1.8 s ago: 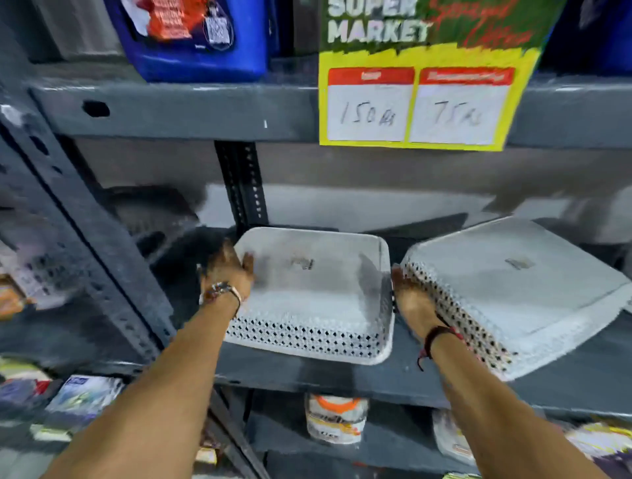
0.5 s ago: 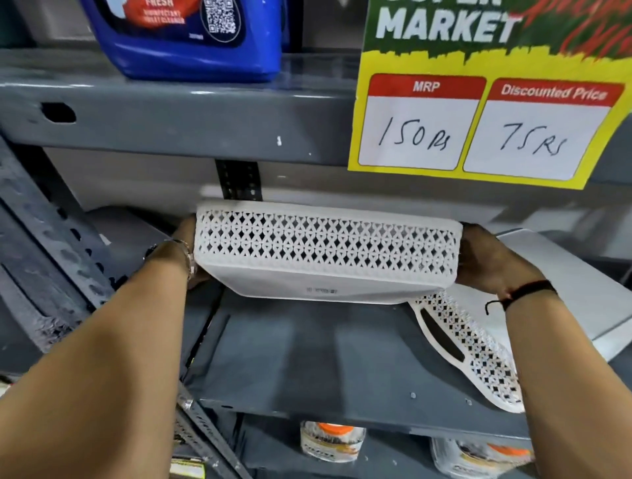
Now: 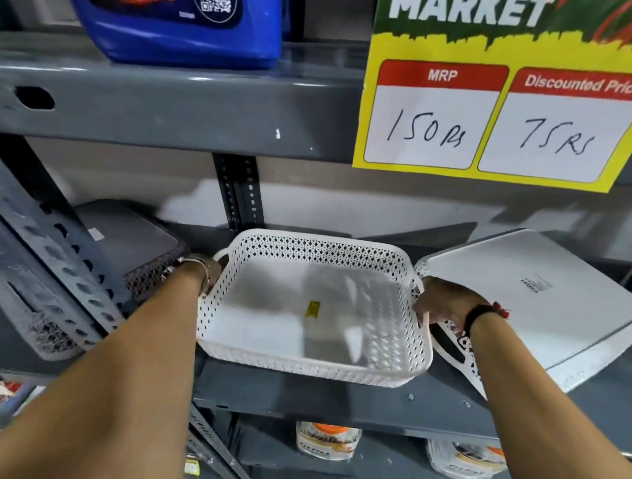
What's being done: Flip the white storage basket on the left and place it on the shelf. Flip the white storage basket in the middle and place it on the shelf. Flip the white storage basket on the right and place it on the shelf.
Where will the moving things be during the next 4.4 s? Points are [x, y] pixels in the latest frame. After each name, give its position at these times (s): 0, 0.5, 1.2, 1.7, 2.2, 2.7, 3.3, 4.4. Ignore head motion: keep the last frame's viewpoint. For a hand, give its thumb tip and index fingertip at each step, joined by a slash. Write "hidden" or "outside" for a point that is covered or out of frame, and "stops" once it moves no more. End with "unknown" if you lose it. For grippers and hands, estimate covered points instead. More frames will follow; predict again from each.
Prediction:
white perforated storage basket: [533, 306] [533, 306] [558, 321] [551, 320] outside [559, 336] [572, 344] [558, 336]
right hand: [421, 309]/[418, 306] [414, 294]/[415, 299] [600, 267]/[595, 272] [588, 262]/[570, 272] outside outside outside outside

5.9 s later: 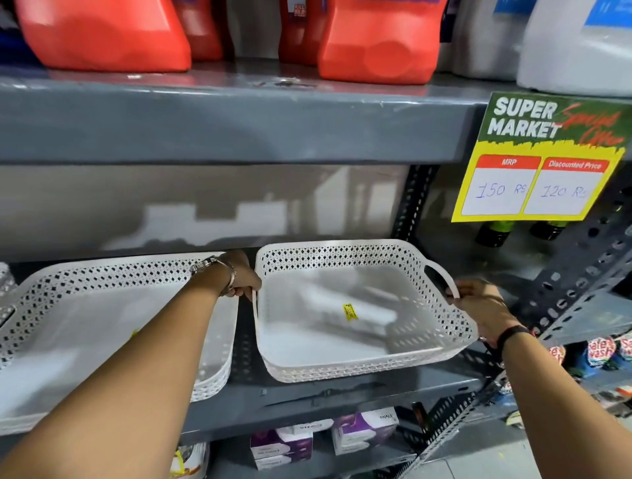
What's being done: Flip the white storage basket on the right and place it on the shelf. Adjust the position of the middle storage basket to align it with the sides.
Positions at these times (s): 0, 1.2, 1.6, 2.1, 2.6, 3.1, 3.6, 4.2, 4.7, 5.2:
white perforated storage basket: [114, 336] [114, 336] [118, 336] [124, 335] [144, 300] [132, 322] [121, 346] stops
left hand: [253, 288]/[249, 298] [17, 317]/outside outside [6, 346]/outside [30, 311]/[23, 293] [3, 342]/[1, 317] outside outside outside outside
right hand: [442, 303]/[446, 292] [207, 305]/[256, 294] [224, 328]/[243, 326] [242, 324]/[239, 323] [244, 293]/[253, 289] [244, 313]/[257, 306] [243, 335]/[246, 332] [242, 336]/[255, 324] stops

